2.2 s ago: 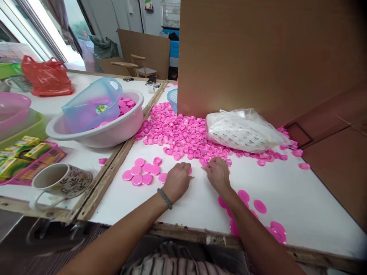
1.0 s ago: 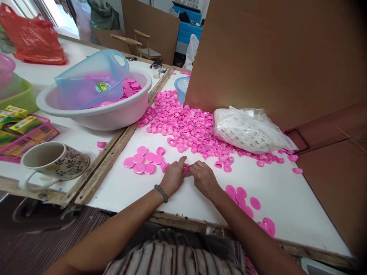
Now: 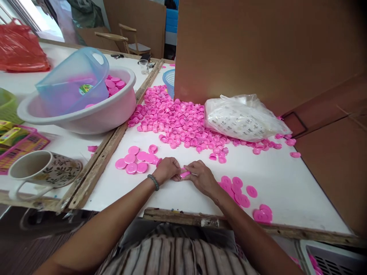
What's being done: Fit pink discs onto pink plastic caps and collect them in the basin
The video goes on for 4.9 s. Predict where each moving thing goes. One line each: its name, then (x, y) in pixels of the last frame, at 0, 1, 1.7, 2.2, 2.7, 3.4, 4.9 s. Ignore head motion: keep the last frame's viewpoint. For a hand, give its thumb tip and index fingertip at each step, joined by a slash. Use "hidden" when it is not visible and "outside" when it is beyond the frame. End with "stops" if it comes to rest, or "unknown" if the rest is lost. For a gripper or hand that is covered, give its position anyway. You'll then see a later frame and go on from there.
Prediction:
pink disc: (185, 174) (184, 181) (172, 183) (156, 180) (140, 178) stops
pink disc: hidden hidden hidden (192, 179) (192, 177) (179, 170) (174, 167)
pink disc: hidden hidden hidden (200, 170) (191, 163) stops
left hand: (188, 171)/(180, 168) (187, 179)/(178, 172) (170, 177)/(167, 176) (160, 165)/(156, 158) (193, 177)/(191, 173) (181, 172)/(181, 167) (173, 170)/(175, 163)
right hand: (185, 175)/(181, 170) (184, 181)/(180, 175) (218, 185)/(221, 176) (204, 176)/(199, 181) (212, 168)/(210, 162) (210, 157)/(211, 157) (210, 156)/(209, 156)

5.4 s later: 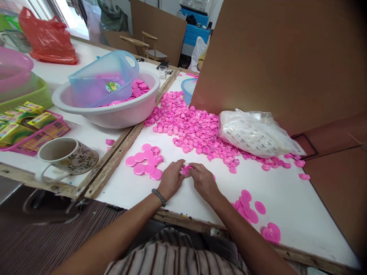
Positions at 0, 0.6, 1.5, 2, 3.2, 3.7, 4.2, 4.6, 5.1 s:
pink disc: (185, 172) (185, 173) (190, 180) (188, 181) hidden (175, 166) stops
pink disc: (203, 170) (203, 170) (203, 170) (203, 170) (203, 170) (202, 170) (202, 168) (200, 172) (198, 178)
left hand: (185, 174)/(185, 162) (185, 176)/(185, 163) (194, 179)/(186, 175) (193, 175)/(186, 175) (186, 167)/(184, 161) (199, 173)/(202, 164) stops
right hand: (192, 172)/(185, 173) (191, 172)/(186, 175) (189, 181)/(188, 172) (189, 183)/(187, 174) (209, 158)/(210, 161) (210, 170)/(206, 176) (211, 170)/(204, 174) (207, 170)/(201, 171) (205, 179)/(200, 172)

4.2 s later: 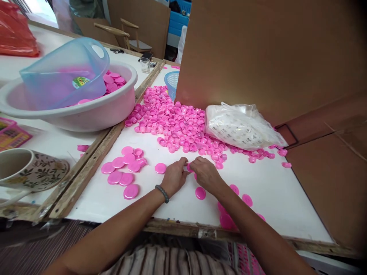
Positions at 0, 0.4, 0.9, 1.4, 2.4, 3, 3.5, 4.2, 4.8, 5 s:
pink disc: (189, 168) (188, 173) (186, 179) (187, 188) (188, 193) (188, 189) (189, 189) (191, 189) (189, 187) (184, 184)
right hand: (198, 169)/(192, 173) (195, 170)/(189, 171) (193, 179)/(188, 173) (186, 192)/(187, 182) (189, 195)/(191, 188) (183, 196)/(187, 187) unknown

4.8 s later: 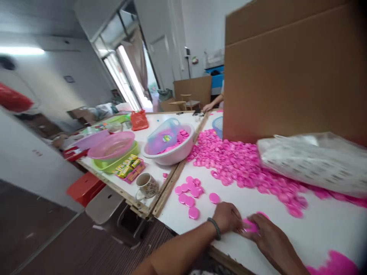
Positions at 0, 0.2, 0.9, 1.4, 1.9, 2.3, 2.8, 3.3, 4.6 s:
pink disc: (249, 226) (242, 222) (230, 212) (213, 202) stops
pink disc: (263, 216) (263, 216) (261, 216) (262, 216) (259, 216) (260, 216) (249, 223) (247, 221) (251, 219)
left hand: (244, 228)/(240, 220) (242, 228)/(237, 215) (231, 212)/(232, 206) (259, 218)/(258, 209) (259, 219)/(260, 207) (259, 221)/(258, 209) (250, 220)/(243, 219) (253, 219)/(239, 210) (256, 223)/(253, 214)
right hand: (247, 228)/(247, 226) (239, 229)/(239, 221) (264, 222)/(258, 208) (287, 211)/(289, 217) (268, 220)/(261, 226) (263, 215)/(260, 220) (251, 217)/(250, 216) (251, 222)/(251, 226) (279, 209)/(274, 205)

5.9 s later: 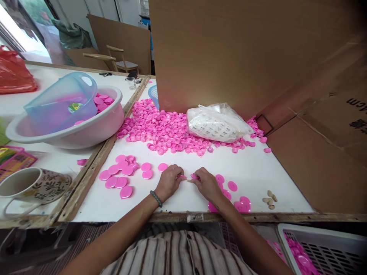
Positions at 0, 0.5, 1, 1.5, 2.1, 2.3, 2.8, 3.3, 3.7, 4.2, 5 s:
pink disc: (194, 177) (180, 178) (179, 178) (184, 181) (184, 179) (184, 178) (184, 183) (187, 183) (186, 178) (161, 178) (161, 178)
pink disc: hidden hidden hidden hidden hidden hidden (220, 179) (220, 179) (214, 174) (193, 175) (190, 175)
left hand: (184, 178)/(183, 178) (183, 183)/(181, 174) (179, 181)/(180, 174) (185, 178)/(183, 176) (185, 180)/(178, 175) (182, 181)/(178, 175) (184, 184)/(179, 178) (184, 183)/(182, 179) (186, 180)/(183, 176) (187, 179)/(186, 169) (189, 175)/(192, 167)
right hand: (193, 178)/(196, 181) (188, 177)/(184, 179) (184, 181)/(182, 184) (188, 175)/(186, 171) (187, 182)/(185, 176) (188, 182)/(187, 181) (183, 187)/(184, 185) (190, 184)/(189, 181) (213, 175)/(213, 176) (201, 152)/(203, 157) (195, 180)/(189, 178)

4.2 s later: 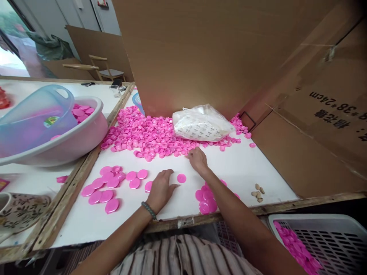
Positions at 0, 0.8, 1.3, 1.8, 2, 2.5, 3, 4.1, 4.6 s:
pink disc: (149, 186) (149, 186) (149, 186) (149, 186) (149, 186) (149, 186) (149, 186) (142, 173) (141, 174)
pink disc: (181, 178) (178, 178) (179, 180) (178, 181) (178, 181) (179, 184) (181, 182) (163, 176) (157, 180)
pink disc: hidden hidden hidden hidden hidden hidden (210, 185) (190, 179) (177, 181)
pink disc: hidden hidden hidden hidden hidden hidden hidden (190, 187) (183, 190)
left hand: (175, 183)/(174, 172) (178, 179)/(180, 170) (178, 180)/(177, 178) (183, 178)/(173, 175) (183, 178)/(173, 176) (180, 181)/(173, 178) (181, 178)/(175, 178) (160, 179)/(164, 173) (162, 181)/(163, 173)
right hand: (188, 154)/(190, 158) (184, 182)/(178, 182) (183, 175)/(180, 175) (182, 181)/(184, 184) (181, 181)/(183, 183) (182, 181)/(181, 184) (184, 183)/(182, 180) (190, 181)/(191, 181) (175, 156)/(175, 155)

